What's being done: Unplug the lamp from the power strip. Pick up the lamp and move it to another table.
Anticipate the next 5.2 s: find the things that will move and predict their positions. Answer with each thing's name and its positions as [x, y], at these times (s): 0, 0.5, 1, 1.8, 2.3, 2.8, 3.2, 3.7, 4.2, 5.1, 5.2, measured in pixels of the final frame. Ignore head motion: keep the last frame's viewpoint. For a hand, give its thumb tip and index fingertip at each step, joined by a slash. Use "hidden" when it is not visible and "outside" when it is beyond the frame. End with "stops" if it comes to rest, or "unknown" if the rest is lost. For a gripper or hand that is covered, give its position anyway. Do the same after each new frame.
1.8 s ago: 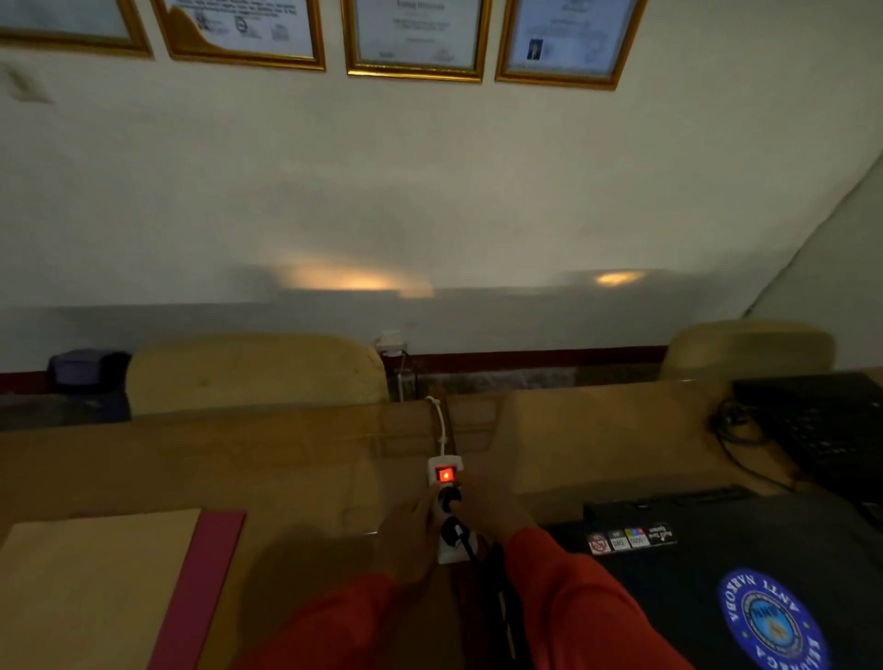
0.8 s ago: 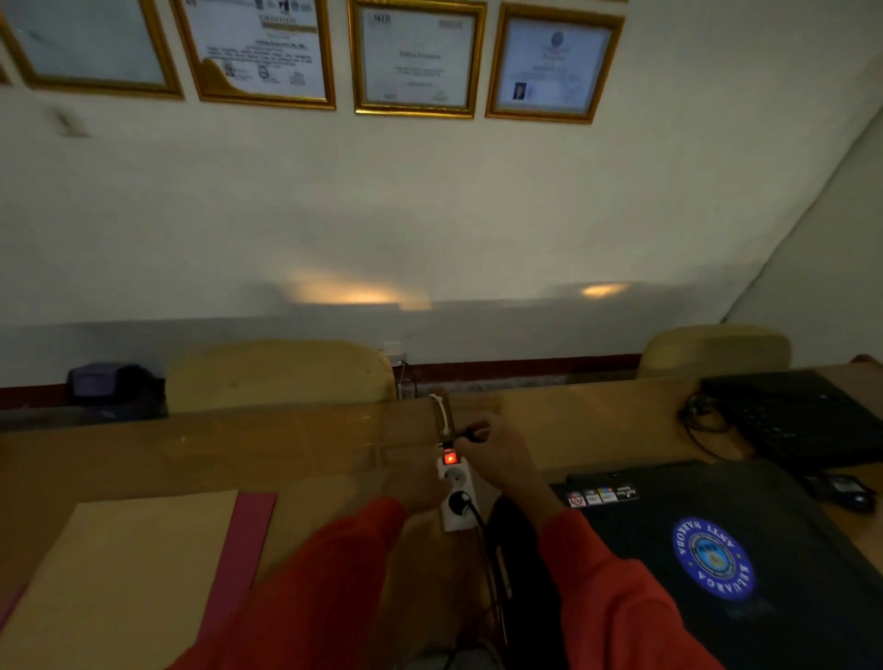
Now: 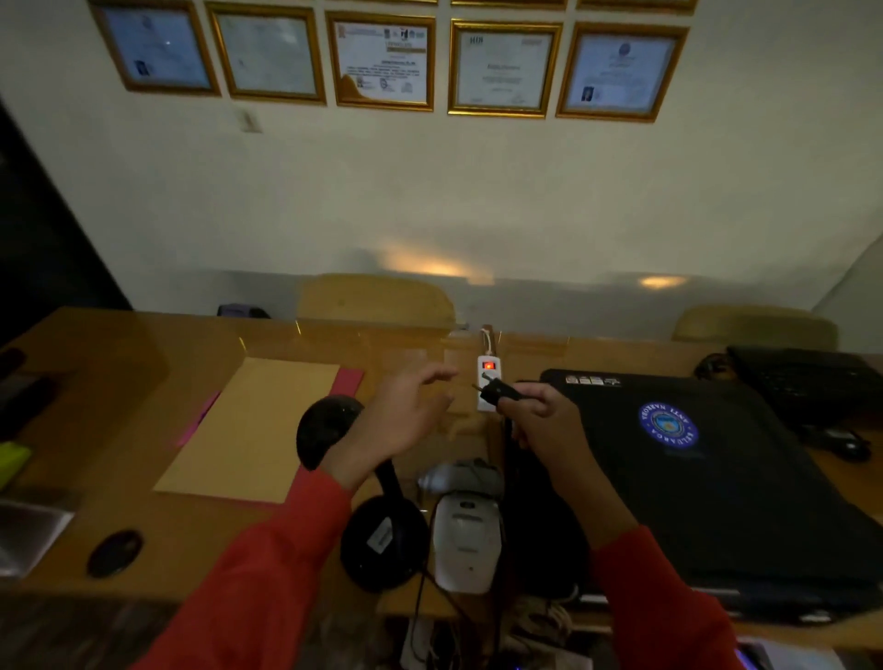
black desk lamp: [382, 477] [386, 484] [390, 485] [269, 508] outside hidden hidden hidden hidden hidden hidden
black two-pin lamp plug: [499, 394] [488, 467] [478, 476] [406, 401] [88, 443] outside outside hidden hidden hidden hidden
left hand: [452, 389]/[459, 366] [394, 508]/[384, 486] [378, 451]/[410, 451] [236, 448]/[295, 473] outside unknown
right hand: [502, 403]/[506, 390] [492, 475]/[495, 462] [482, 486]/[485, 473] [410, 421]/[417, 395] [107, 466]/[97, 433] outside outside unknown

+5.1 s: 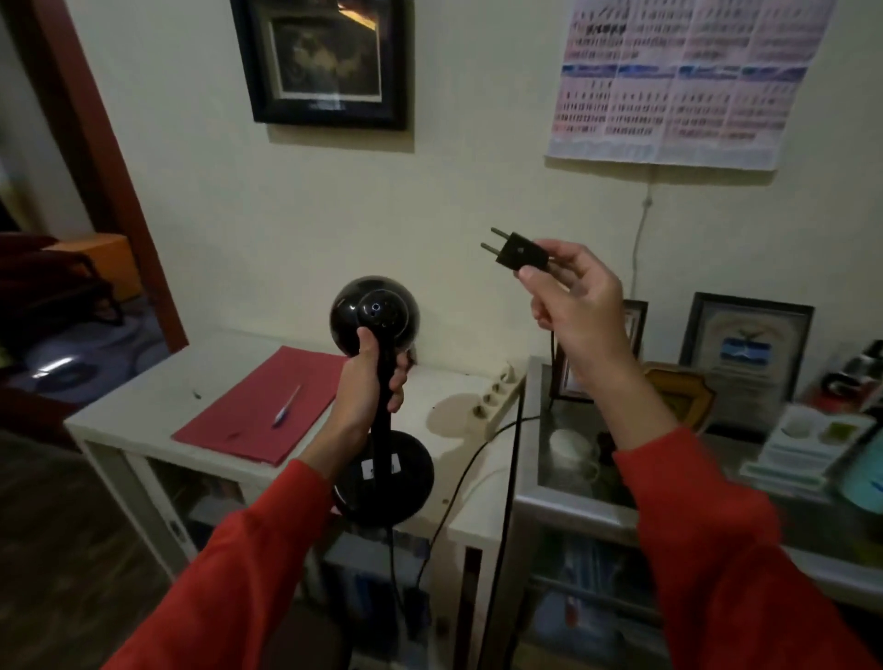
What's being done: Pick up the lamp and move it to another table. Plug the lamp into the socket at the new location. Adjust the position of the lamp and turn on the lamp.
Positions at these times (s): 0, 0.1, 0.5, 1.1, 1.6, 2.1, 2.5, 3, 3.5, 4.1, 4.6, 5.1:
black desk lamp: [381, 403] [388, 378] [404, 339] [410, 351] [409, 353] [408, 350] [408, 350] [408, 350] [408, 350] [408, 350] [410, 352] [416, 357]
black two-pin lamp plug: [523, 254] [516, 229] [492, 201] [487, 304] [518, 343] [507, 365] [497, 380] [493, 395] stops
left hand: [366, 320]/[407, 366] [376, 301]/[412, 343] [397, 284]/[423, 314] [403, 316]/[425, 330] [413, 369]/[415, 364] [456, 402]/[453, 390] [486, 418]/[484, 399] [490, 419]/[485, 395] [490, 419]/[485, 395] [464, 416]/[467, 407] [386, 424]/[397, 408] [405, 414]/[386, 387]
right hand: [520, 271]/[531, 246] [515, 244]/[525, 222] [493, 213]/[498, 196] [489, 312]/[486, 294] [512, 342]/[516, 335] [500, 365]/[507, 369] [490, 381]/[501, 373] [487, 387]/[500, 388] [487, 395]/[498, 392] [467, 393]/[474, 392] [413, 443]/[408, 451] [408, 424]/[434, 401]

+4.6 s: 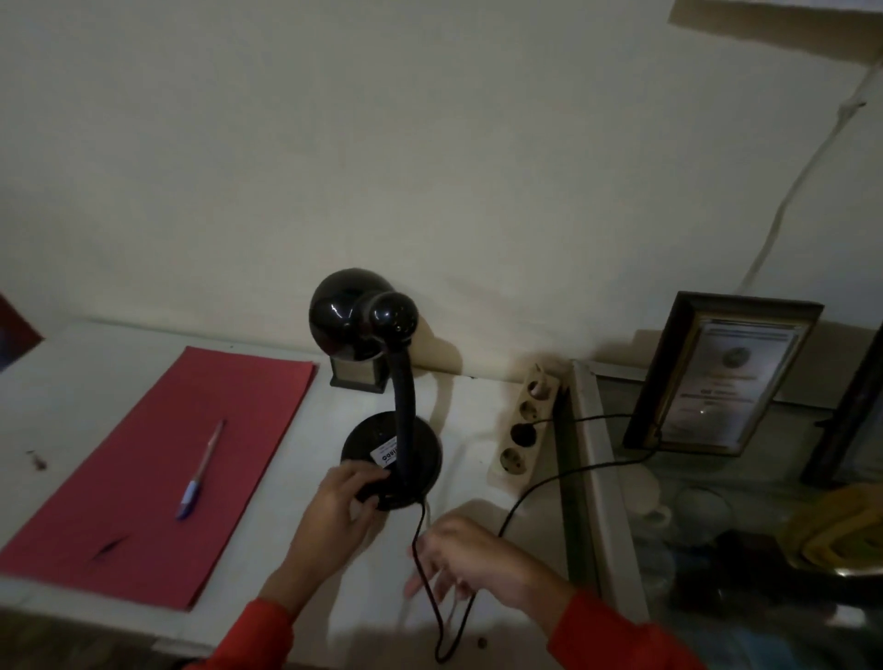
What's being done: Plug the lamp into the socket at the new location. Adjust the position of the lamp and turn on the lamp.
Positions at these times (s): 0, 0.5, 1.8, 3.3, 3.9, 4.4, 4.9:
black desk lamp: [402, 390] [409, 385] [452, 345] [447, 330] stops
left hand: [371, 501]/[386, 472] [398, 476]/[361, 421] [435, 450]/[403, 416] [412, 448]/[394, 404] [405, 449]/[385, 412] stops
right hand: [422, 547]/[415, 563] [404, 492]/[438, 441] [477, 400]/[477, 387] [410, 447]/[418, 394] [412, 441]/[410, 387] [421, 430]/[411, 387] [420, 413]/[408, 388]

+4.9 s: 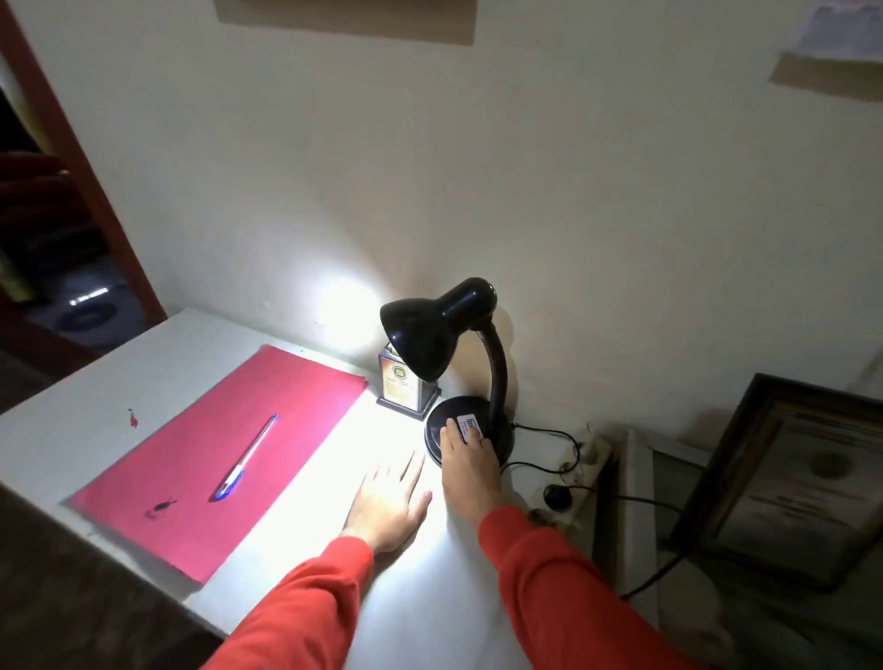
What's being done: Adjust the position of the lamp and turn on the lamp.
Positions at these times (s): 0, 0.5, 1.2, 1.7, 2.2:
left hand: [428, 487]/[419, 448] [427, 488]/[422, 449] [427, 488]/[422, 450] [430, 488]/[421, 445] [426, 491]/[416, 486]
right hand: [452, 448]/[446, 421] [461, 478]/[453, 427] [450, 474]/[455, 431] [443, 465]/[455, 421] [447, 467]/[456, 441]

